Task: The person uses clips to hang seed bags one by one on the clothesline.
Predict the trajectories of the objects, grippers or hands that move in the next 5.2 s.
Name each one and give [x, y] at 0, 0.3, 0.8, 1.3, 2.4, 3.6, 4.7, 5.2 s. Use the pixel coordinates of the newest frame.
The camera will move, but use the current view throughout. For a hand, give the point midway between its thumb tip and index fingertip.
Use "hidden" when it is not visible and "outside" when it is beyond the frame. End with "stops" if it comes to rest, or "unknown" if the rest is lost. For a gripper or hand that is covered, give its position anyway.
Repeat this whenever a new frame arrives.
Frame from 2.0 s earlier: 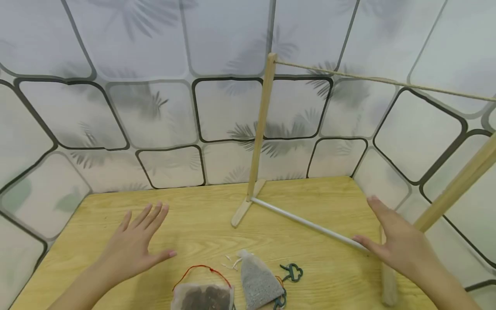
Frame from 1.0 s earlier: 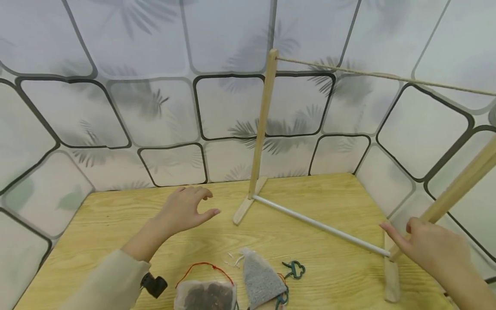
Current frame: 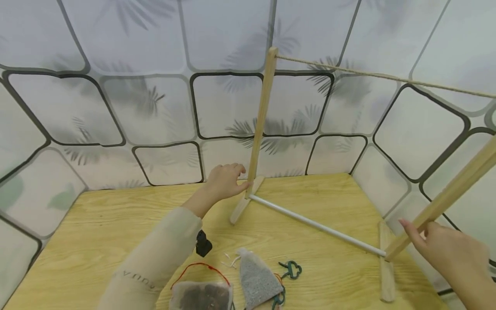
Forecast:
wooden clothesline rack: [316, 225] [316, 224] [316, 225] [312, 225] [287, 221] [261, 222] [240, 226] [237, 227]
left hand: [248, 179] [250, 170] [254, 164] [246, 170] [217, 181] [184, 196] [158, 206] [153, 209]
right hand: [413, 236] [418, 237] [417, 234] [413, 230] [380, 209] [346, 197] [325, 195] [322, 195]

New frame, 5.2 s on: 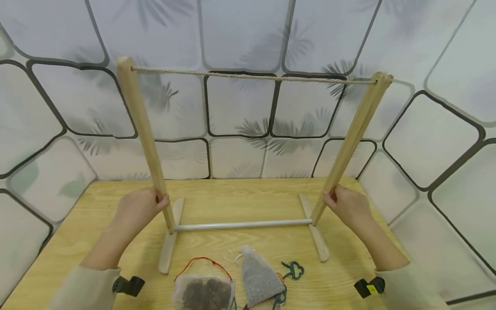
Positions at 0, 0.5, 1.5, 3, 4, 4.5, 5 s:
left hand: [162, 202] [163, 215] [192, 244] [244, 254] [255, 249] [259, 253] [266, 252]
right hand: [329, 197] [324, 211] [299, 247] [286, 274] [284, 271] [285, 271] [284, 267]

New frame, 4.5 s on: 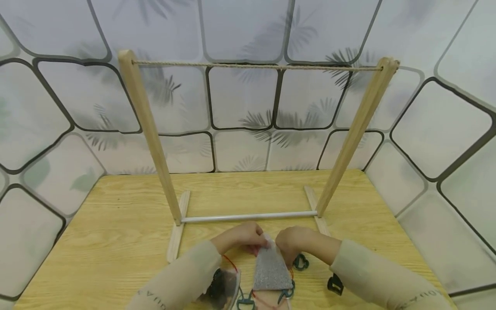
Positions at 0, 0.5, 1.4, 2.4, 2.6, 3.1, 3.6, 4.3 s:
mesh bag of gray seeds: [271, 266] [271, 263] [273, 257] [261, 218] [260, 212] [269, 183] [281, 164] [304, 153]
dark green clip: [301, 262] [300, 261] [310, 248] [316, 221] [321, 216] [320, 190] [330, 147] [342, 66]
left hand: [264, 245] [271, 244] [276, 239] [261, 208] [261, 201] [274, 171] [288, 151] [311, 133]
right hand: [290, 262] [289, 258] [301, 241] [308, 217] [312, 210] [313, 181] [330, 134] [349, 44]

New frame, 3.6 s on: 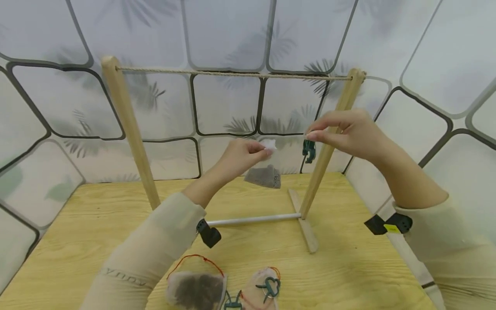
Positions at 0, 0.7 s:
mesh bag of gray seeds: [264, 167] [286, 156]
dark green clip: [309, 150] [317, 76]
left hand: [271, 154] [292, 137]
right hand: [308, 138] [322, 57]

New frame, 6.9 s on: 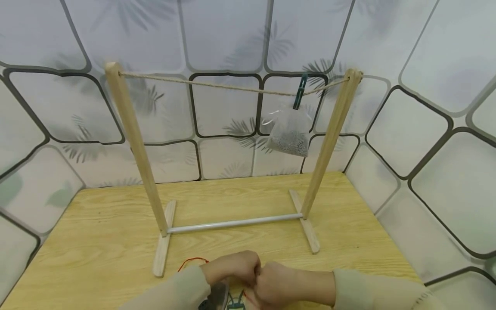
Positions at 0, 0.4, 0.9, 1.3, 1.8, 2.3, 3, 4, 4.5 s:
mesh bag of pink seeds: [256, 301] [257, 300] [259, 303] [262, 300] [260, 294] [259, 276] [246, 219] [234, 177] hidden
dark green clip: hidden hidden hidden [279, 282] [273, 265] [270, 250] [261, 213] [240, 149] hidden
left hand: [252, 281] [254, 281] [255, 279] [252, 275] [246, 272] [248, 258] [240, 213] [228, 160] unknown
right hand: [260, 295] [260, 295] [271, 300] [264, 280] [264, 256] [264, 240] [255, 201] [234, 133] unknown

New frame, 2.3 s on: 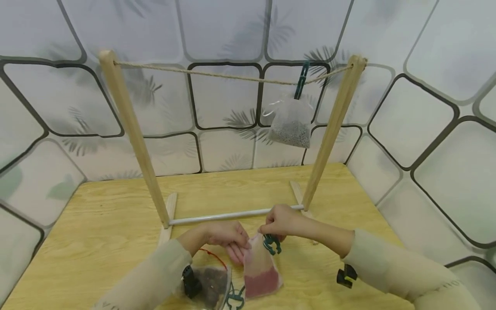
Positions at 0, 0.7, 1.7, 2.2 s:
mesh bag of pink seeds: [260, 268] [247, 212] [234, 170] hidden
dark green clip: [271, 243] [263, 207] [237, 142] hidden
left hand: [249, 250] [241, 205] [228, 153] unknown
right hand: [265, 233] [257, 194] [234, 125] unknown

